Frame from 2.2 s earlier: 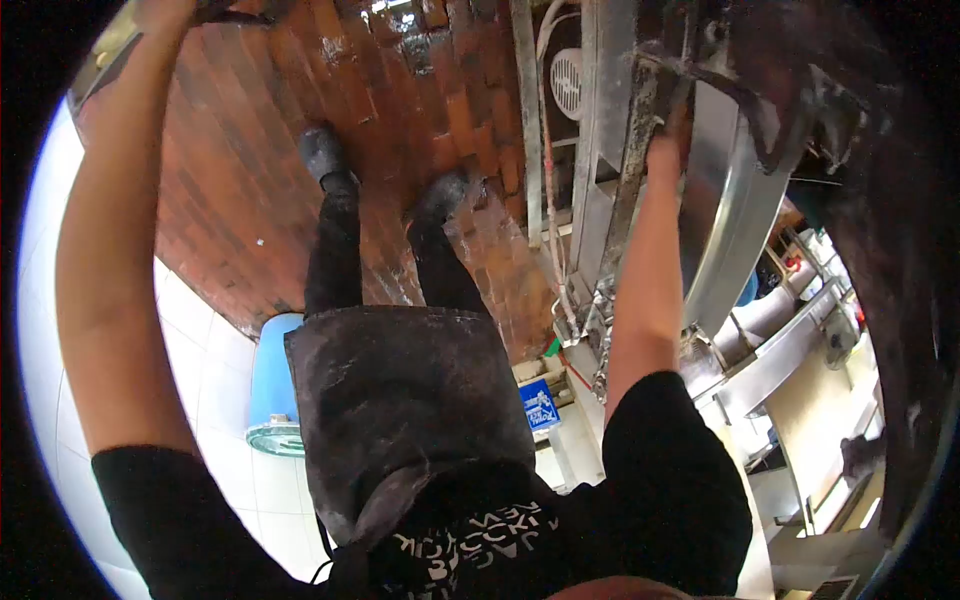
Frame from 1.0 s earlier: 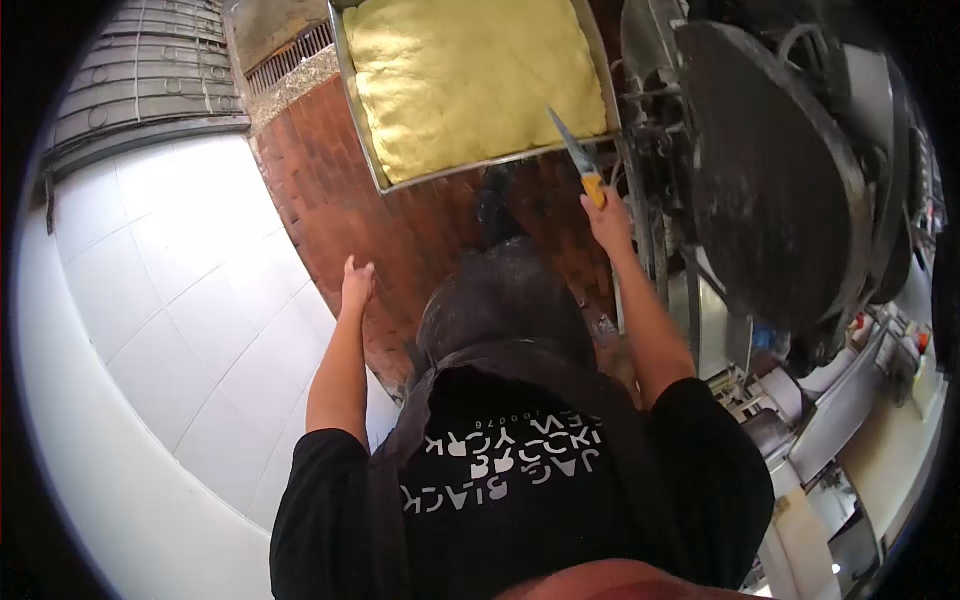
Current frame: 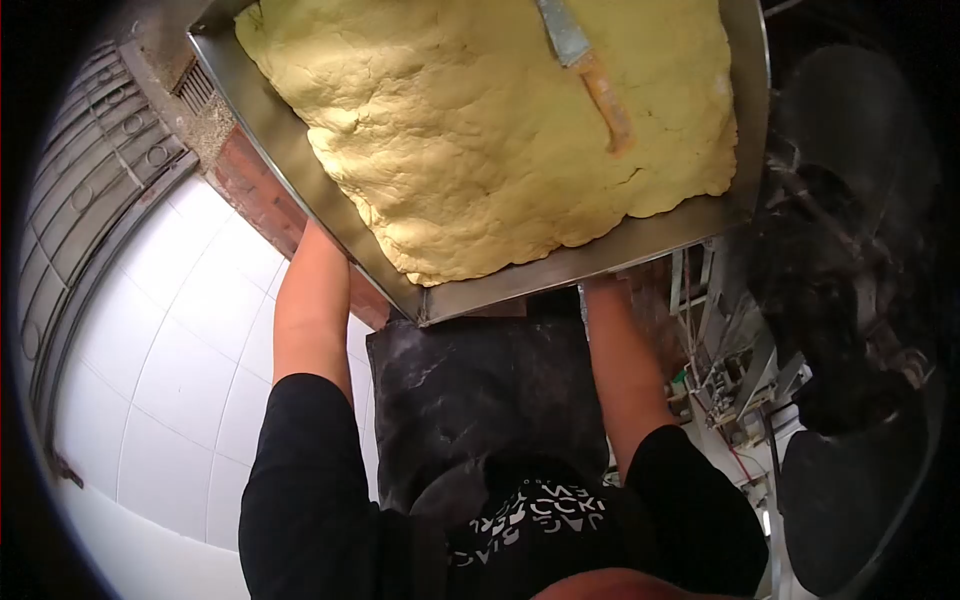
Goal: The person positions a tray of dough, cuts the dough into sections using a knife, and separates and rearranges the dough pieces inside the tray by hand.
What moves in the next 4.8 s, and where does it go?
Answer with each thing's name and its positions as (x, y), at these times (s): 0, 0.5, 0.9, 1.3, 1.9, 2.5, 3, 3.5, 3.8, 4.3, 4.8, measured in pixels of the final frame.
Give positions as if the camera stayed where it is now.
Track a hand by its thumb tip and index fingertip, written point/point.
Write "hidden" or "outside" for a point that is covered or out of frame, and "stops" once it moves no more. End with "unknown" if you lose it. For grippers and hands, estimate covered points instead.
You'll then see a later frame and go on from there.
knife with orange handle: (581, 63) (581, 63) (581, 63) (581, 63) (581, 63) (581, 63) (565, 72) (344, 17) outside (321, 7) (311, 3)
large metal tray: (495, 120) (498, 134) (494, 126) (487, 121) (475, 51) (460, 61) (324, 16) (333, 22) (331, 20) (325, 36) (325, 36)
slab of yellow dough: (495, 117) (496, 129) (492, 122) (485, 119) (476, 47) (453, 55) (314, 16) (322, 18) (318, 16) (310, 30) (310, 30)
left hand: (317, 159)/(341, 152) (327, 156)/(349, 150) (328, 164)/(348, 158) (331, 164)/(349, 161) (267, 111)/(252, 89) (252, 109)/(224, 95) (253, 112)/(219, 97) (261, 109)/(231, 98) (260, 110)/(228, 98) (255, 109)/(222, 97) outside/(374, 2)
right hand: (605, 218)/(594, 214) (592, 218)/(579, 212) (591, 216)/(576, 211) (593, 210)/(576, 206) (678, 201)/(698, 210) (679, 189)/(703, 179) (551, 100)/(571, 94) (322, 57)/(360, 27) (278, 13)/outside (298, 30)/(328, 13) (307, 45)/(321, 66)

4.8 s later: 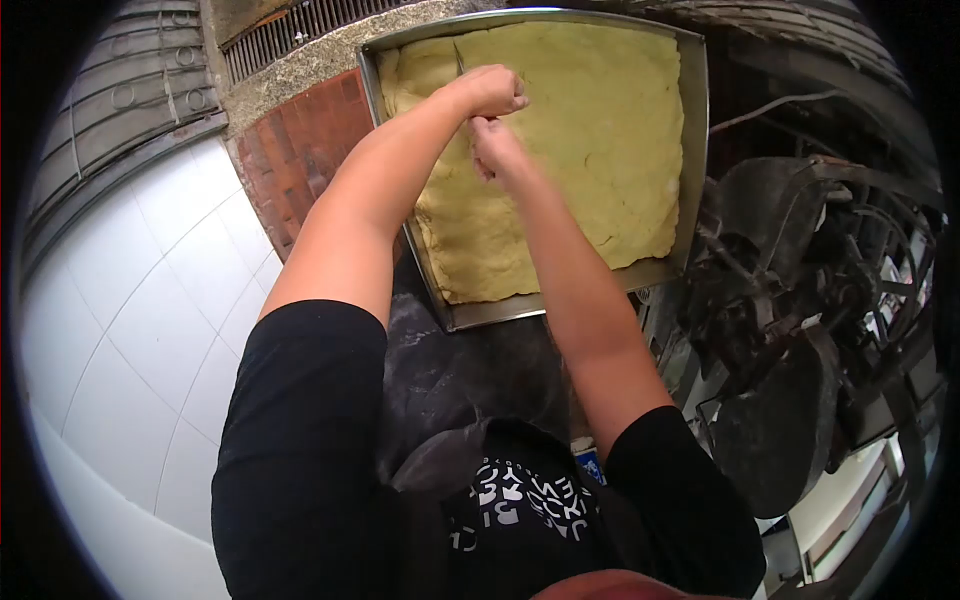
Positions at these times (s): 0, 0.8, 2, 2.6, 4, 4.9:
knife with orange handle: (461, 69) (485, 174) (521, 297) (533, 312) (548, 63) (583, 275)
left hand: (526, 100)/(508, 98) (534, 204)/(520, 208) (560, 321)/(550, 326) (581, 341)/(569, 343) (602, 100)/(582, 99) (618, 304)/(608, 306)
right hand: (470, 115)/(468, 131) (497, 228)/(495, 228) (524, 345)/(530, 347) (542, 362)/(543, 361) (563, 118)/(563, 120) (593, 322)/(594, 323)

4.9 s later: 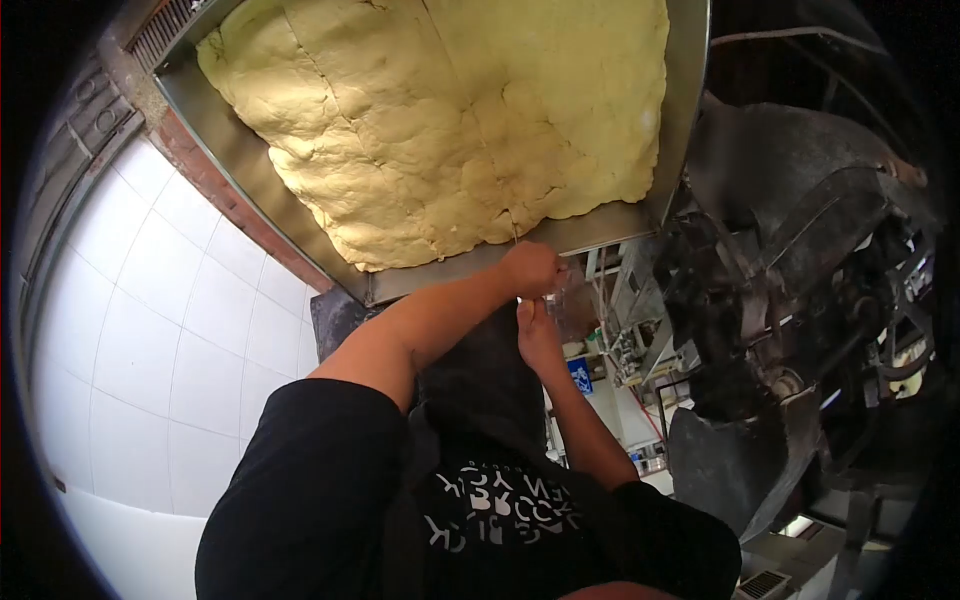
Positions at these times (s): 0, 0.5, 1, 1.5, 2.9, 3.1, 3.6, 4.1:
knife with orange handle: (516, 235) (532, 295) (596, 62) outside (593, 214) (595, 222) (643, 300) outside
left hand: (560, 274)/(549, 275) (580, 305)/(564, 302) (701, 150)/(664, 135) outside (637, 255)/(622, 253) (643, 266)/(626, 263) (692, 277)/(665, 275) (708, 21)/(666, 11)
right hand: (522, 304)/(528, 297) (533, 333)/(537, 314) (620, 189)/(605, 170) outside (603, 277)/(599, 274) (608, 285)/(605, 281) (638, 315)/(645, 294) (635, 55)/(625, 42)

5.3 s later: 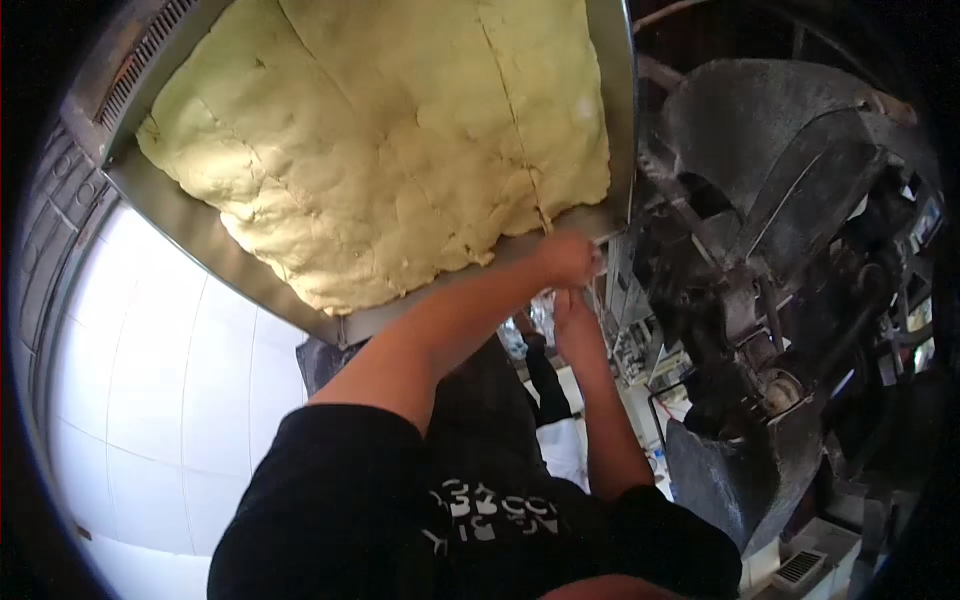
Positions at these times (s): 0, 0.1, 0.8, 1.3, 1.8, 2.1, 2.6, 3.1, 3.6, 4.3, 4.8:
knife with orange handle: (547, 228) (549, 245) (244, 46) (251, 24) (434, 216) (468, 266) (240, 190) (164, 134) (251, 184) (378, 340) (171, 166)
left hand: (601, 267)/(582, 267) (609, 282)/(590, 280) (390, 14)/(346, 40) outside/(338, 22) (494, 244)/(481, 244) (529, 297)/(516, 295) (331, 213)/(323, 209) (219, 100)/(224, 109) (284, 125)/(272, 139) (407, 299)/(399, 307) (224, 153)/(225, 172)
right hand: (559, 297)/(563, 291) (559, 317)/(568, 304) (299, 136)/(319, 106) (284, 86)/(308, 82) (451, 285)/(462, 278) (478, 332)/(491, 317) (320, 299)/(326, 277) (202, 190)/(213, 182) (244, 218)/(257, 202) (371, 357)/(381, 337) (220, 244)/(226, 209)

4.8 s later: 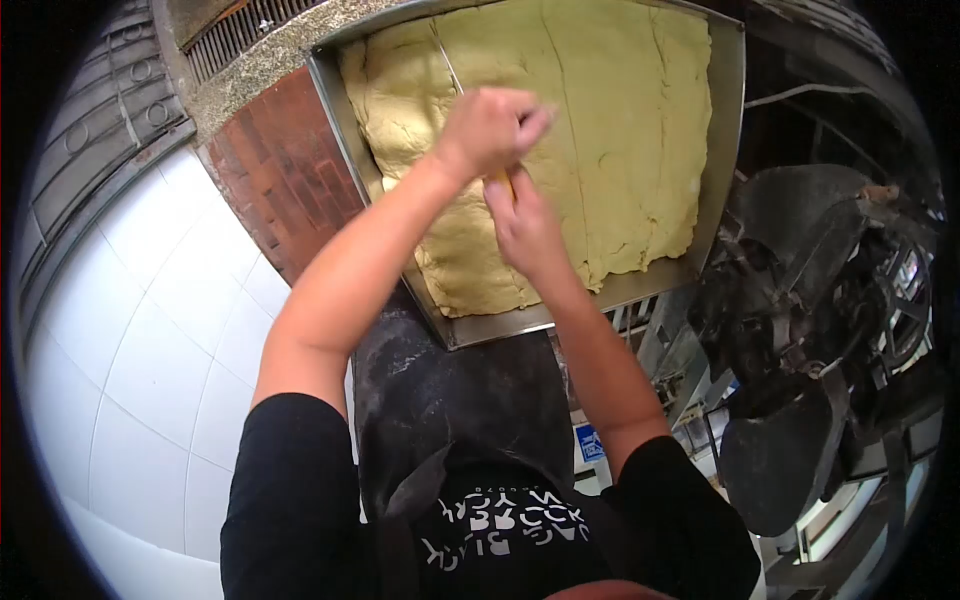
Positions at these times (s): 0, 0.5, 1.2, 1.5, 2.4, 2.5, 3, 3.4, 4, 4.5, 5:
knife with orange handle: (462, 94) (465, 102) (510, 262) (526, 333) (608, 329) (640, 244) (603, 86) (597, 80) (598, 82) (569, 58) (598, 289)
left hand: (553, 118)/(520, 132) (547, 81)/(508, 93) (548, 225)/(529, 231) (560, 298)/(546, 304) (609, 283)/(603, 272) (565, 152)/(559, 123) (517, 55)/(505, 15) (568, 82)/(566, 46) (644, 68)/(629, 69) (623, 107)/(598, 101) (630, 318)/(616, 316)
right hand: (495, 188)/(499, 163) (482, 145)/(484, 126) (505, 280)/(507, 267) (524, 341)/(529, 331) (614, 366)/(621, 348) (644, 300)/(651, 281) (617, 129)/(624, 122) (602, 127)/(613, 120) (610, 104)/(594, 105) (588, 126)/(578, 128) (609, 334)/(603, 332)

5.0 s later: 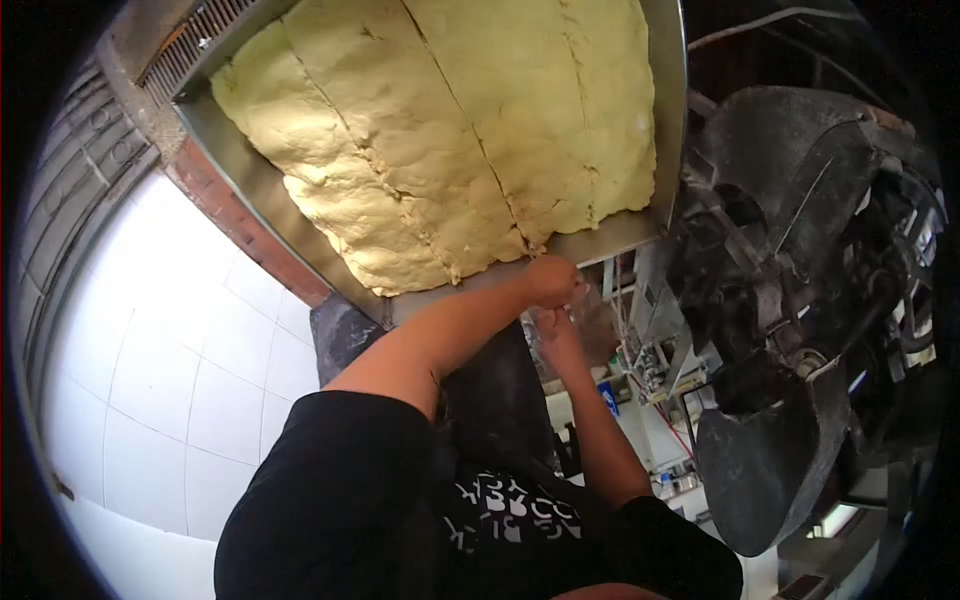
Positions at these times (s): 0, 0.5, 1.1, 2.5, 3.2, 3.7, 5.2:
knife with orange handle: (533, 255) (487, 95) outside (455, 60) (456, 62) (455, 63) (616, 115)
slab of yellow dough: (454, 127) (454, 127) (454, 127) (447, 106) (444, 112) (445, 110) (453, 129)
left hand: (575, 286)/(560, 284) (616, 157)/(572, 156) (495, 5)/(454, 19) (358, 23)/(326, 20) (333, 42)/(314, 16) (335, 39)/(320, 8) (347, 15)/(356, 25)
right hand: (541, 308)/(542, 304) (537, 211)/(535, 196) (418, 54)/(423, 61) (488, 102)/(508, 101) (481, 94)/(486, 73) (478, 95)/(486, 74) (416, 116)/(439, 89)

